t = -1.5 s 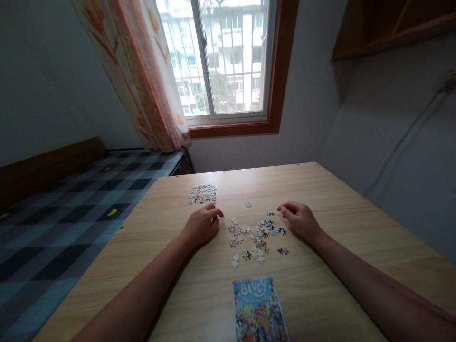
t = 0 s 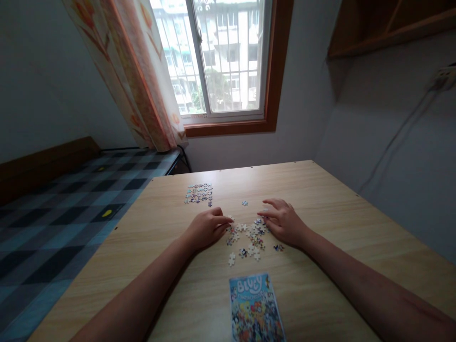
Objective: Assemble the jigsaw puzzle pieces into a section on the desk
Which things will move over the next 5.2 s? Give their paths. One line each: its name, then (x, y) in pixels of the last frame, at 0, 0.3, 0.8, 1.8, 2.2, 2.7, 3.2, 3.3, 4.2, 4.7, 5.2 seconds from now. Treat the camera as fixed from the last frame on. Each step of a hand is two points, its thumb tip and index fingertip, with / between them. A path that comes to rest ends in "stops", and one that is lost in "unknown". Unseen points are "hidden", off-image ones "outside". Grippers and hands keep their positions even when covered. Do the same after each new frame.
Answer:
dark multicolored puzzle piece: (243, 253) (243, 253) (243, 253) (243, 253) (243, 253) (244, 253) (243, 252) (243, 253) (201, 212) stops
left hand: (228, 225)/(233, 224) (227, 225)/(232, 224) (226, 225)/(227, 225) (232, 256)/(218, 256) (223, 266)/(211, 268) (243, 255)/(242, 252) (239, 255)/(241, 255) (237, 255)/(240, 255) (196, 216)/(198, 218) (204, 227)/(202, 223) (206, 224)/(202, 215)
right hand: (266, 219)/(258, 215) (261, 221)/(256, 220) (261, 222)/(260, 221) (272, 210)/(267, 208) stops

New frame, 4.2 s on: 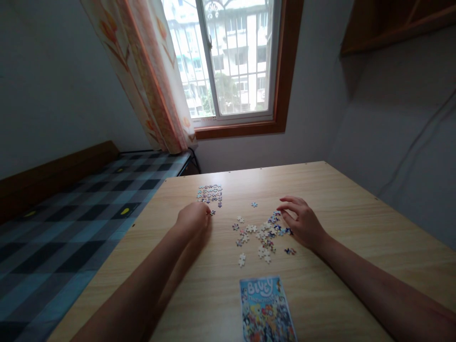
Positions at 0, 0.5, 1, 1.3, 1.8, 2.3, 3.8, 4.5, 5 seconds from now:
left hand: (207, 215)/(209, 217) (214, 226)/(212, 223) (216, 223)/(212, 214) (216, 219)/(211, 210) (221, 215)/(215, 210) (224, 214)/(215, 211) (232, 219)/(227, 226) (234, 220)/(236, 219) (237, 220)/(238, 219)
right hand: (283, 212)/(278, 211) (283, 212)/(277, 212) (282, 213)/(277, 213) (282, 213)/(277, 213) (282, 213)/(276, 213) (283, 212)/(277, 212) (301, 201)/(297, 190) (288, 210)/(281, 206) (288, 209)/(279, 207)

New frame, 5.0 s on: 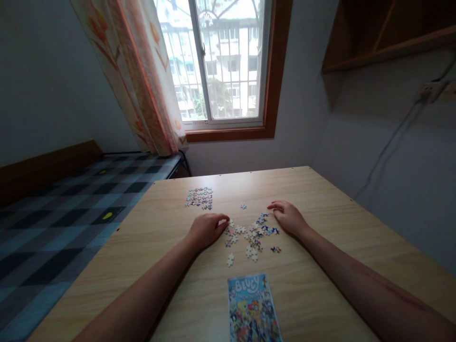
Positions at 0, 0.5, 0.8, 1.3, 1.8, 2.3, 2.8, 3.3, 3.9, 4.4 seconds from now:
pale cream puzzle piece: hidden hidden hidden hidden hidden hidden hidden hidden (260, 244) (270, 237)
left hand: (227, 222)/(228, 221) (225, 217)/(223, 216) (225, 217)/(224, 216) (228, 220)/(221, 227) stops
right hand: (275, 211)/(267, 209) (274, 211)/(268, 207) (272, 215)/(267, 209) (275, 245)/(272, 248) (262, 254)/(262, 252) (266, 244)/(263, 241) (268, 251)/(268, 244) (262, 247)/(263, 241) (261, 246)/(262, 244) (268, 241)/(271, 242)

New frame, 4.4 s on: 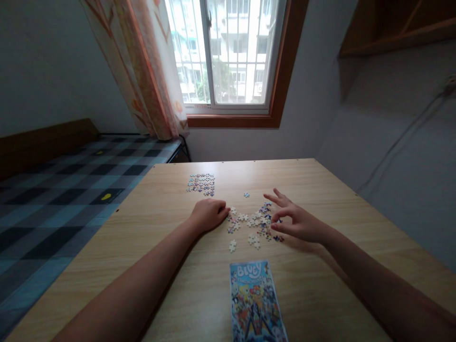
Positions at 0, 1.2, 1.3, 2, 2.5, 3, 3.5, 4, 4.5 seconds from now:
pale cream puzzle piece: (272, 225) (266, 248) stops
blue and white puzzle piece: hidden hidden hidden hidden hidden hidden (269, 221) (271, 222) (288, 206)
left hand: (228, 209)/(220, 216) (229, 209)/(220, 216) (228, 209)/(220, 216) (229, 210)/(220, 217) (228, 209)/(219, 216) (226, 206)/(219, 214) (227, 207)/(219, 214) (227, 207)/(220, 214) (238, 217)/(241, 215)
right hand: (270, 229)/(273, 231) (271, 228)/(268, 226) (270, 227)/(268, 227) (272, 227)/(272, 227) (272, 228)/(271, 228) (273, 227)/(272, 228) (274, 226)/(271, 227) (276, 225)/(273, 225) (291, 208)/(291, 208)

